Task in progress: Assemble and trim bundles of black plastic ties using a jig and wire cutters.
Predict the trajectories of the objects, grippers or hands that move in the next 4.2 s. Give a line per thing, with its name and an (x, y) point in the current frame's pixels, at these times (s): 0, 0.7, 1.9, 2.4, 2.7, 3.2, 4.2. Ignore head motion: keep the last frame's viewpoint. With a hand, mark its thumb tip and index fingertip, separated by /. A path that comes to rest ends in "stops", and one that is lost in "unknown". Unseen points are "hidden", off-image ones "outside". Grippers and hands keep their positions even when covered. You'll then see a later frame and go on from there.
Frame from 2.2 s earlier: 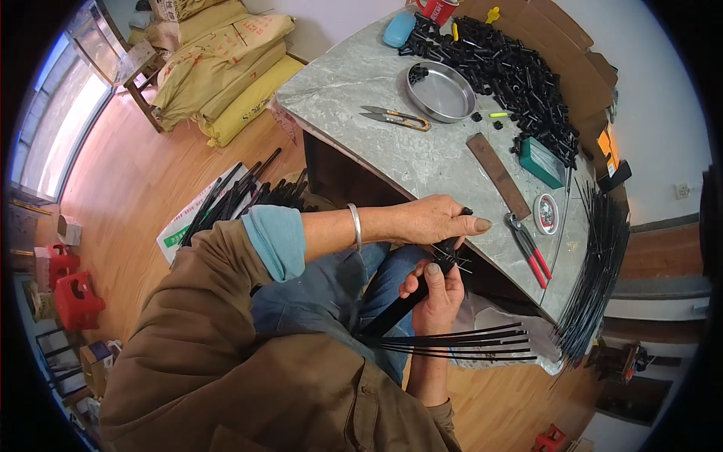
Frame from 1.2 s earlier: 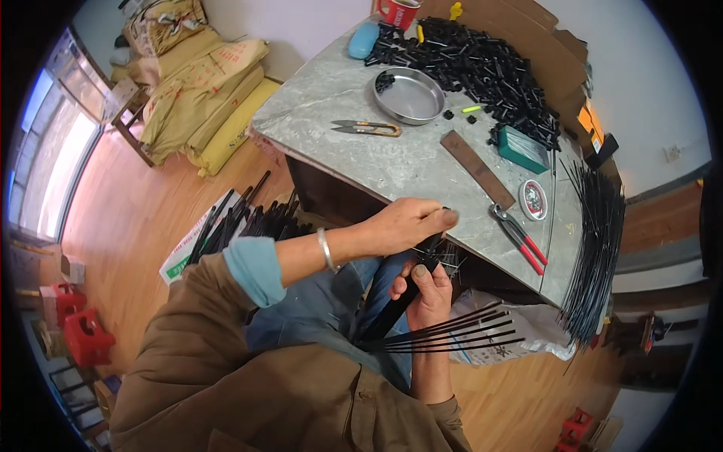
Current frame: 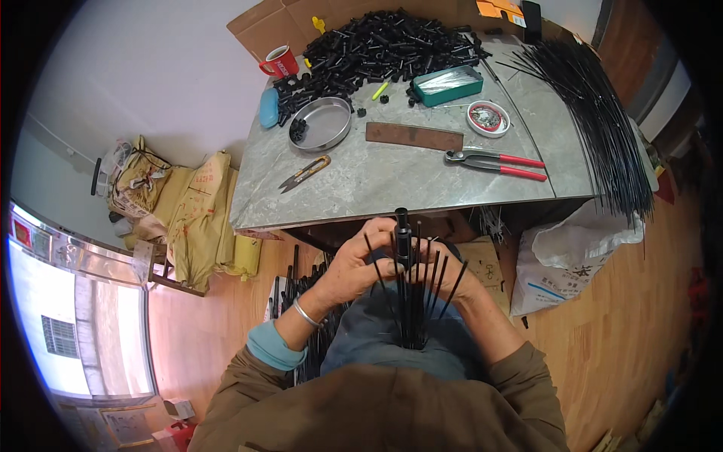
left hand: (401, 268)/(407, 241) (412, 245)/(383, 213) (399, 257)/(396, 242) (394, 249)/(391, 234) (397, 250)/(393, 237) (396, 250)/(390, 239) (403, 259)/(400, 244)
right hand: (401, 272)/(390, 255) (403, 243)/(399, 227) (401, 262)/(409, 270) (395, 266)/(399, 267) (398, 265)/(402, 261) (399, 267)/(409, 270) (401, 268)/(409, 274)

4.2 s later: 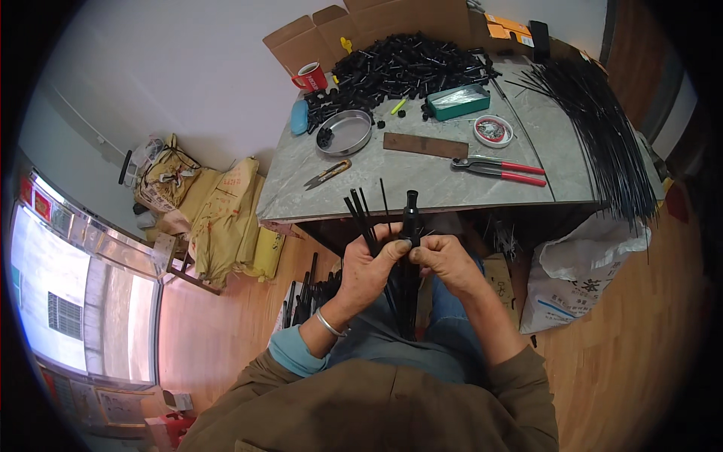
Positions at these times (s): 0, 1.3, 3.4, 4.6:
bundle of black ribs with plastic runner: (406, 282) (405, 281) (410, 260) (394, 254)
red-handled wire cutters: (497, 168) (497, 168) (504, 173) (454, 256)
left hand: (407, 244)/(406, 233) (401, 243)/(412, 233) (414, 236)/(427, 240) (396, 228)/(413, 235)
right hand: (406, 256)/(413, 264) (408, 257)/(415, 262) (503, 179)/(511, 174) (479, 267)/(474, 253)

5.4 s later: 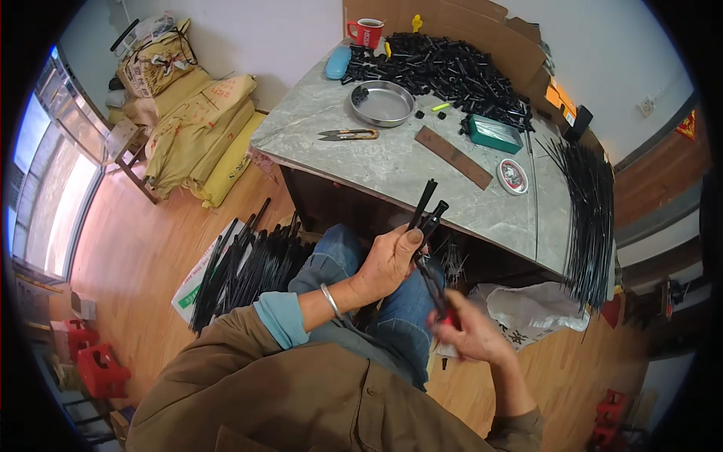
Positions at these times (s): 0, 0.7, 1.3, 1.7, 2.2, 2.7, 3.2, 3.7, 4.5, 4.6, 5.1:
red-handled wire cutters: (439, 299) (428, 324) (423, 317) (458, 310) (468, 287) (469, 281) (465, 276) (451, 290) (433, 311) (434, 308) (453, 304)
left hand: (416, 232)/(421, 251) (421, 235)/(423, 258) (415, 231)/(418, 254) (425, 239)/(428, 262) (421, 227)/(429, 251) (424, 228)/(421, 262) (421, 233)/(417, 251) (437, 234)/(429, 245) (415, 226)/(420, 253) (415, 226)/(419, 254) (430, 236)/(428, 257)
right hand: (434, 321)/(435, 316) (430, 336)/(411, 342) (420, 326)/(415, 343) (451, 332)/(453, 337) (479, 305)/(492, 290) (474, 288)/(485, 278) (480, 294)/(488, 274) (456, 311)/(467, 299) (433, 336)/(432, 334) (428, 340)/(432, 327) (454, 325)/(460, 302)

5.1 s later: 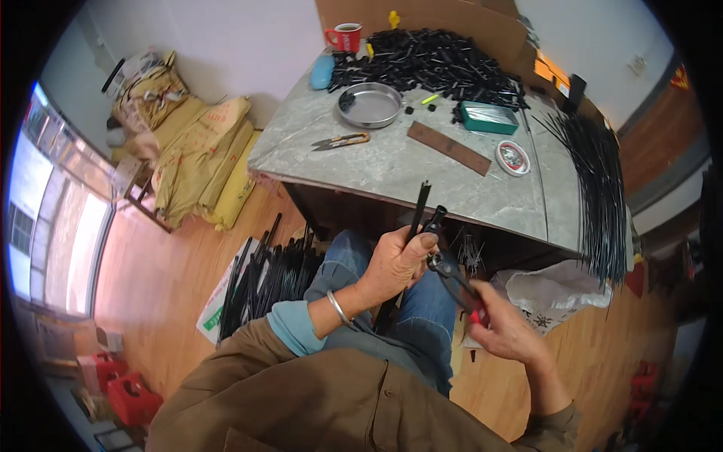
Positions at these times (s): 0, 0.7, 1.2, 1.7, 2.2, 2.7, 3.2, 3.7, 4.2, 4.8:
bundle of black ribs with plastic runner: (404, 260) (403, 257) (404, 253) (406, 248) (397, 244) (399, 233) (401, 234) (401, 252) (407, 268) (398, 264)
red-handled wire cutters: (464, 296) (455, 310) (449, 300) (449, 299) (473, 262) (505, 151) (522, 140) (483, 228) (474, 228) (463, 219)
left hand: (429, 231)/(431, 252) (417, 231)/(429, 252) (419, 224)/(427, 247) (420, 219)/(431, 248) (414, 201)/(427, 230) (410, 193)/(422, 217) (414, 195)/(425, 220) (412, 220)/(427, 223) (424, 243)/(434, 247) (410, 224)/(428, 236)
right hand: (467, 317)/(471, 293) (471, 324)/(459, 342) (440, 324)/(434, 319) (444, 311)/(433, 321) (475, 266)/(473, 249) (511, 161)/(514, 157) (522, 154)/(528, 157) (477, 217)/(464, 232) (445, 221)/(442, 232) (440, 225)/(434, 232)

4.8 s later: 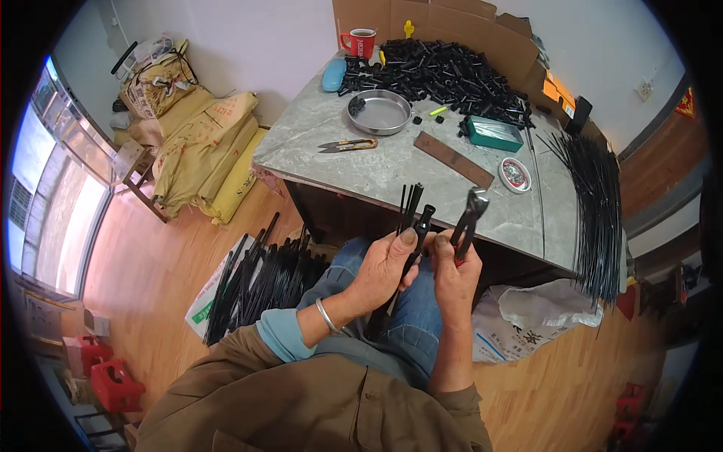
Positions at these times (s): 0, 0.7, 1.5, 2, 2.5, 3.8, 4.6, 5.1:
bundle of black ribs with plastic runner: (398, 271) (398, 267) (399, 265) (405, 261) (394, 262) (389, 222) (469, 292) (401, 283)
red-handled wire cutters: (464, 232) (457, 243) (462, 251) (445, 317) (444, 308) (466, 201) (467, 194) (467, 194)
left hand: (413, 233)/(429, 246) (415, 229)/(431, 234) (414, 221)/(436, 248) (421, 223)/(435, 261) (409, 220)/(424, 258) (415, 185)/(405, 200) (413, 271)/(424, 299) (426, 251)/(432, 245)
right hand: (441, 236)/(435, 242) (434, 248)/(425, 251) (442, 259)/(437, 253) (435, 324)/(422, 316) (426, 321)/(420, 320) (443, 204)/(466, 196) (502, 288)/(487, 288) (402, 270)/(409, 262)

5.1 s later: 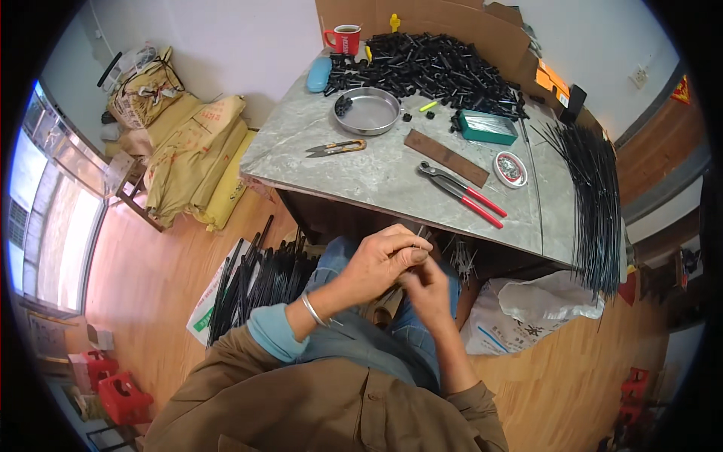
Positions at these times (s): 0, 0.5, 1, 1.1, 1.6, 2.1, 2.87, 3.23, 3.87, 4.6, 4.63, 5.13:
bundle of black ribs with plastic runner: (395, 287) (392, 290) (388, 292) (387, 294) (393, 259) (393, 264) (386, 269) (385, 268) (386, 264) (394, 265) (395, 264) (397, 271)
left hand: (419, 255)/(426, 248) (422, 246)/(408, 258) (433, 236)/(426, 247) (428, 231)/(424, 242) (349, 107)/(348, 103) (371, 104)/(365, 101) (387, 212)/(400, 212) (386, 209)/(398, 213) (391, 207)/(396, 209) (406, 218)/(409, 203) (405, 217)/(409, 203) (408, 219)/(414, 206)
right hand: (397, 273)/(404, 264) (410, 263)/(414, 267) (407, 260)/(408, 254) (409, 257)/(410, 255) (403, 241)/(405, 241) (405, 240)/(404, 240) (386, 247)/(388, 249) (384, 249)/(387, 251) (386, 246)/(386, 244) (400, 236)/(398, 242) (401, 237)/(398, 242) (401, 239)/(399, 250)

